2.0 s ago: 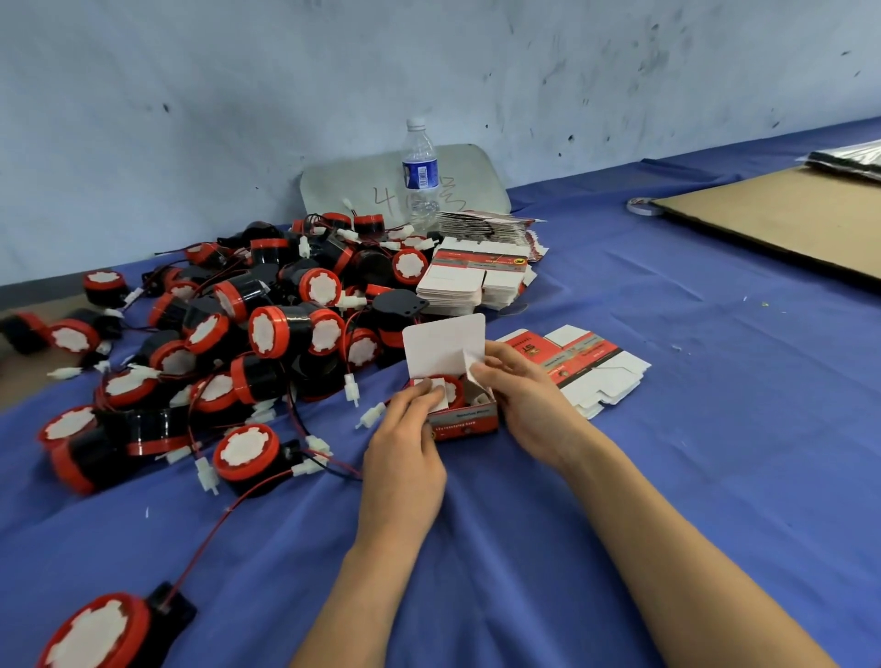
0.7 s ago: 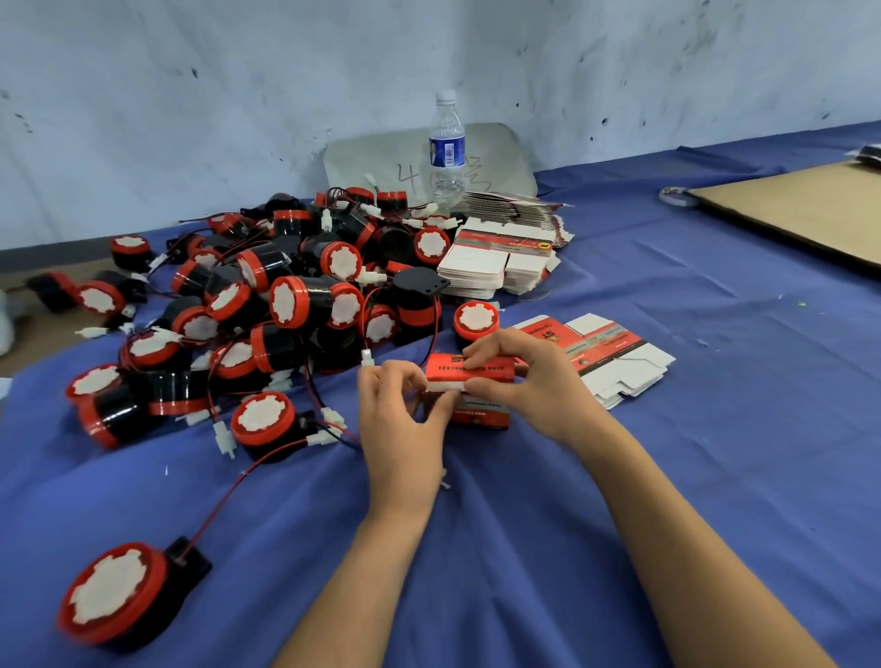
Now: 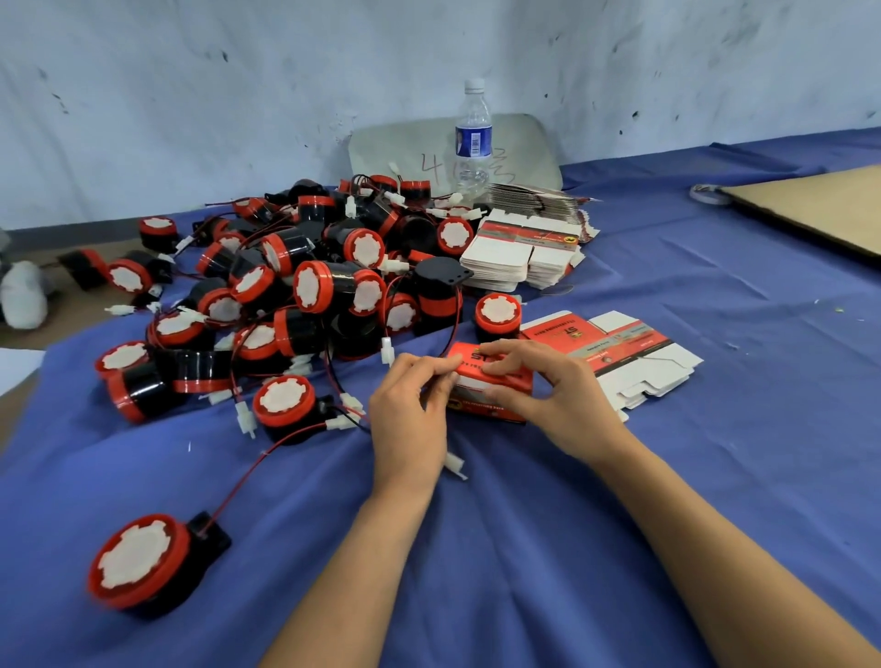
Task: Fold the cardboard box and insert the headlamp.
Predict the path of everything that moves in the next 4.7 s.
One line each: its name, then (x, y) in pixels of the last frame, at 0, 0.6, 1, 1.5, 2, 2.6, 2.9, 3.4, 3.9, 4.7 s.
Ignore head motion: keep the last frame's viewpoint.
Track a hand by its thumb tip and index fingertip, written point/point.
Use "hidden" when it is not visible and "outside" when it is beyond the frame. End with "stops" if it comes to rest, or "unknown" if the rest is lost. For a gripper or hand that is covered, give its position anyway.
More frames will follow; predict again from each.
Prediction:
left hand: (448, 375)/(456, 359) (457, 376)/(471, 354) (465, 380)/(478, 364) (460, 372)/(451, 362) (453, 377)/(464, 348) (456, 380)/(469, 342) (458, 384)/(470, 351) (457, 386)/(468, 371) (462, 381)/(475, 365) (466, 388)/(484, 357)
right hand: (481, 390)/(487, 378) (488, 387)/(476, 358) (484, 387)/(474, 357) (474, 380)/(454, 354) (471, 382)/(448, 357) (475, 390)/(452, 360) (477, 383)/(449, 353) (495, 388)/(486, 367) (501, 384)/(489, 377) (502, 373)/(495, 383)

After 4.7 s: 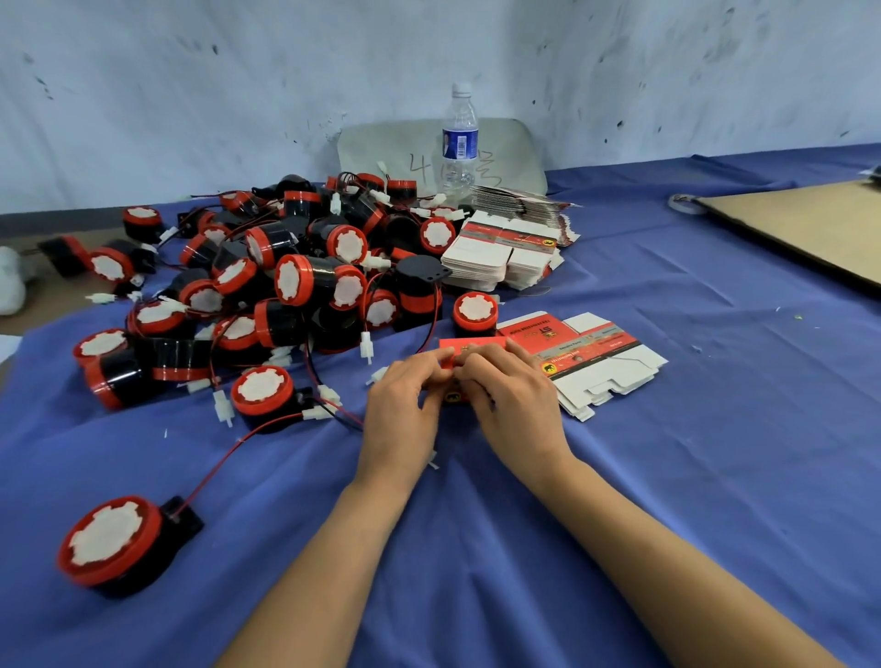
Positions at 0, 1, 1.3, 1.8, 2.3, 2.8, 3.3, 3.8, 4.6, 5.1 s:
red cardboard box: (465, 362) (466, 374) (466, 374) (466, 375) (464, 373) (470, 379) (478, 385) (489, 394) (487, 384) (492, 384)
left hand: (441, 381)/(458, 352) (450, 366)/(442, 378) (452, 370)/(455, 372) (439, 386)/(450, 370) (432, 386)/(437, 358) (433, 383)/(432, 384) (457, 368)/(457, 350) (490, 366)/(477, 329) (455, 390)/(473, 332) (465, 383)/(473, 331)
right hand: (475, 367)/(468, 377) (463, 365)/(460, 342) (462, 364)/(453, 341) (455, 382)/(452, 364) (472, 393)/(456, 367) (460, 404)/(483, 321) (477, 393)/(484, 353) (488, 388)/(482, 346) (470, 397)/(490, 347) (475, 395)/(495, 349)

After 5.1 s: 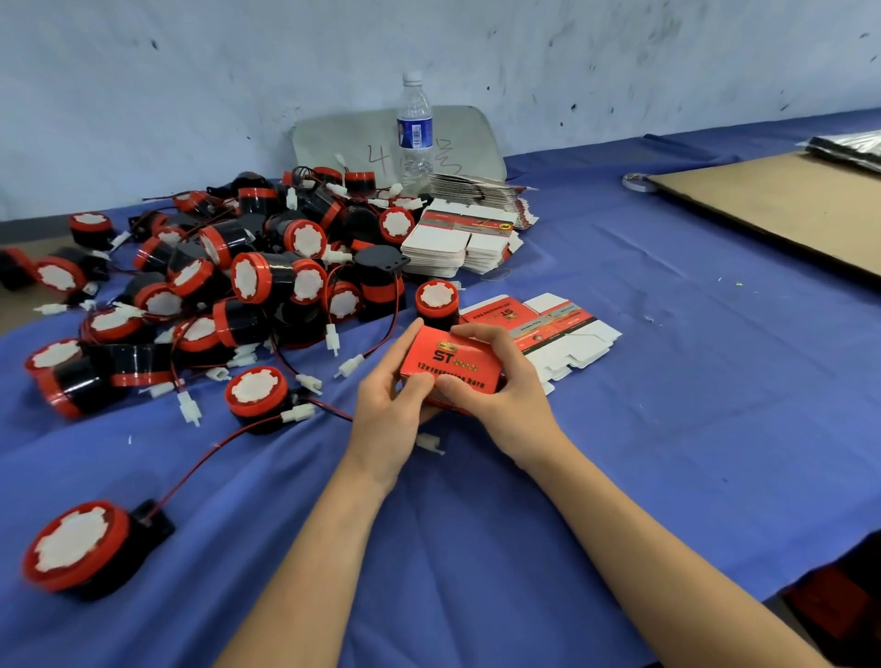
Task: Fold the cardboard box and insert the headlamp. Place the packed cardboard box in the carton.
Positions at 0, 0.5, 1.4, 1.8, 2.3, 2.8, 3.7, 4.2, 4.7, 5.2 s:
red cardboard box: (450, 365) (452, 381) (461, 379) (452, 384) (409, 393) (438, 406) (461, 408) (631, 331) hidden hidden
left hand: (425, 366)/(428, 315) (439, 358)/(445, 351) (452, 351)/(451, 340) (452, 366)/(444, 350) (380, 331)/(391, 324) (432, 350)/(441, 357) (422, 342)/(466, 346) (490, 391)/(464, 340) (475, 398)/(486, 376) (461, 388)/(480, 372)
right hand: (433, 376)/(451, 330) (447, 348)/(441, 339) (460, 358)/(459, 354) (457, 362)/(446, 358) (441, 372)/(432, 360) (454, 366)/(455, 356) (450, 358)/(438, 338) (663, 308)/(636, 297) (841, 357)/(839, 358) (493, 354)/(508, 314)

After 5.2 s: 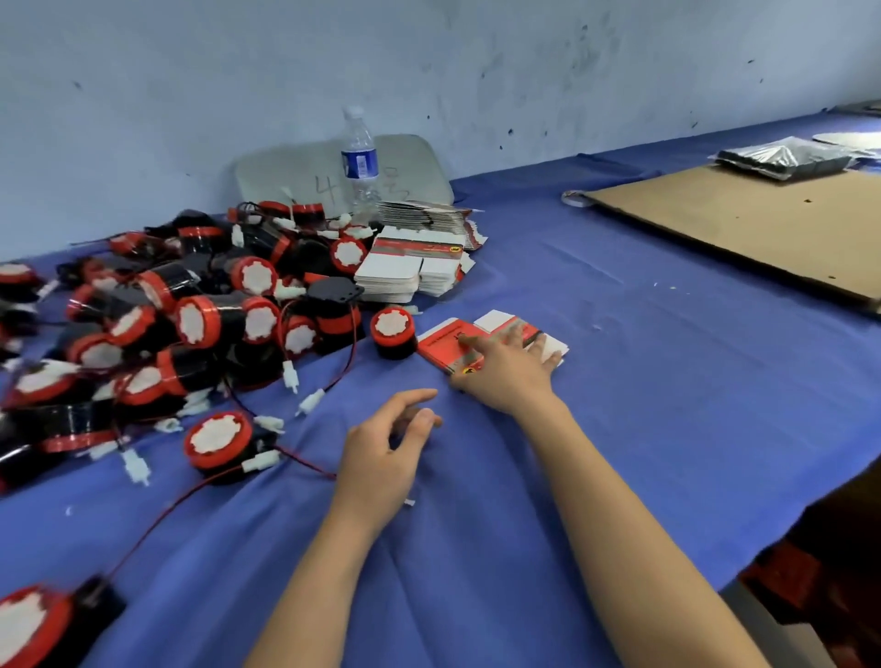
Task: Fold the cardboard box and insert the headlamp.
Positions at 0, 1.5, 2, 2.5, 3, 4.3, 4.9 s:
red and white cardboard box blank: (489, 343) (363, 352) (359, 349) (367, 355) (419, 357) (385, 381) (393, 375)
left hand: (422, 413)/(439, 395) (386, 379)/(334, 353) (384, 377)/(414, 365) (374, 371)/(285, 335) (351, 375)/(344, 328) (362, 363)/(411, 379) (391, 389)/(358, 333)
right hand: (452, 375)/(464, 334) (421, 332)/(398, 331) (366, 374)/(371, 313) (396, 356)/(386, 314) (457, 305)/(395, 331) (405, 355)/(396, 329) (423, 349)/(402, 291)

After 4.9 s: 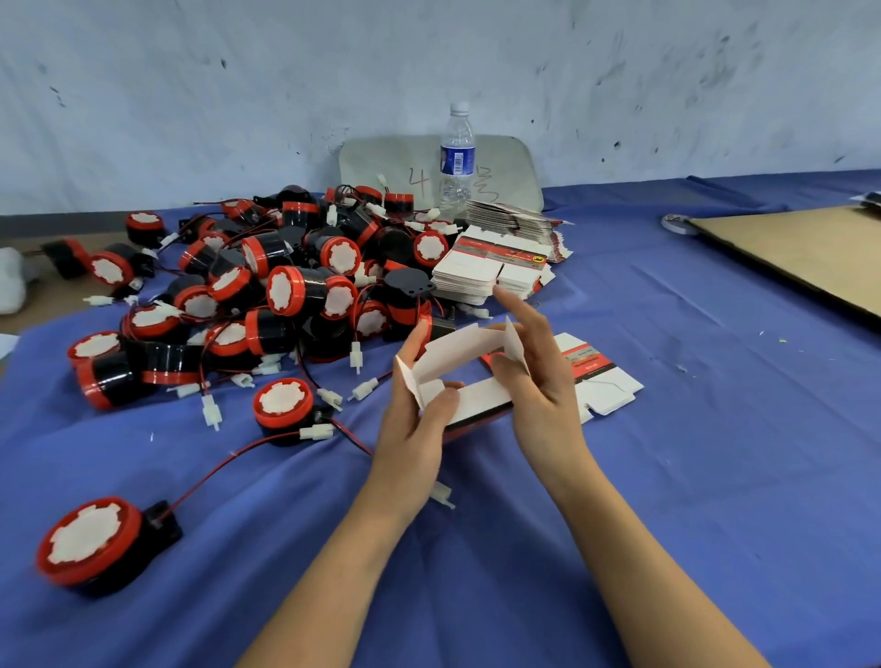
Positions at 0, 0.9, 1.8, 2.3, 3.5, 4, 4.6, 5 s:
red and white cardboard box blank: (463, 379) (477, 365) (476, 361) (454, 381) (459, 386) (455, 387) (467, 386) (472, 404)
left hand: (454, 390)/(432, 328) (472, 388)/(459, 325) (465, 384)/(465, 349) (430, 367)/(422, 334) (504, 426)/(430, 324) (504, 423)/(422, 323) (499, 423)/(447, 331) (501, 429)/(464, 336)
right hand: (495, 356)/(486, 294) (491, 347)/(487, 306) (498, 348)/(491, 304) (468, 354)/(473, 360) (461, 373)/(460, 332) (459, 373)/(454, 328) (491, 393)/(472, 300) (488, 418)/(473, 296)

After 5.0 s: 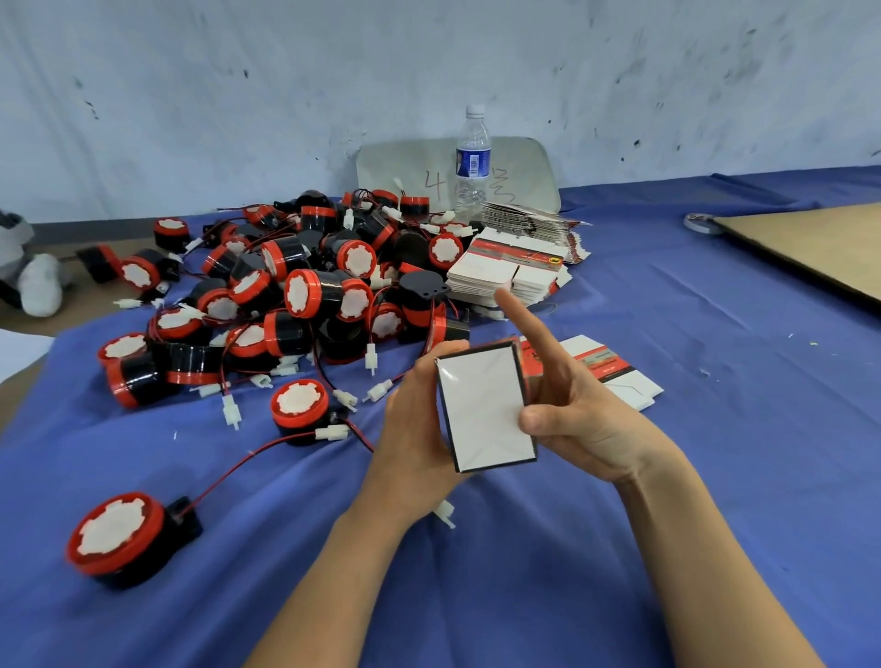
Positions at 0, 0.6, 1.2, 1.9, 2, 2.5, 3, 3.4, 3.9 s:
red and white cardboard box blank: (485, 406) (489, 368) (480, 400) (480, 400) (480, 400) (480, 400) (480, 400) (477, 408) (463, 391)
red and black headlamp with wire: (301, 409) (309, 385) (436, 347) (460, 391) (460, 389) (447, 383) (461, 362) (479, 360) (483, 357)
left hand: (515, 432)/(477, 338) (341, 377)/(309, 336) (448, 379)/(392, 308) (499, 422)/(461, 343) (490, 415)/(461, 339) (469, 412)/(447, 334) (487, 391)/(423, 308) (454, 415)/(395, 321) (490, 416)/(408, 327)
right hand: (501, 421)/(486, 298) (463, 384)/(464, 326) (524, 341)/(516, 320) (514, 342)/(511, 367) (520, 337)/(522, 370) (540, 334)/(529, 328) (451, 391)/(479, 315) (482, 368)/(491, 339) (478, 363)/(500, 337)

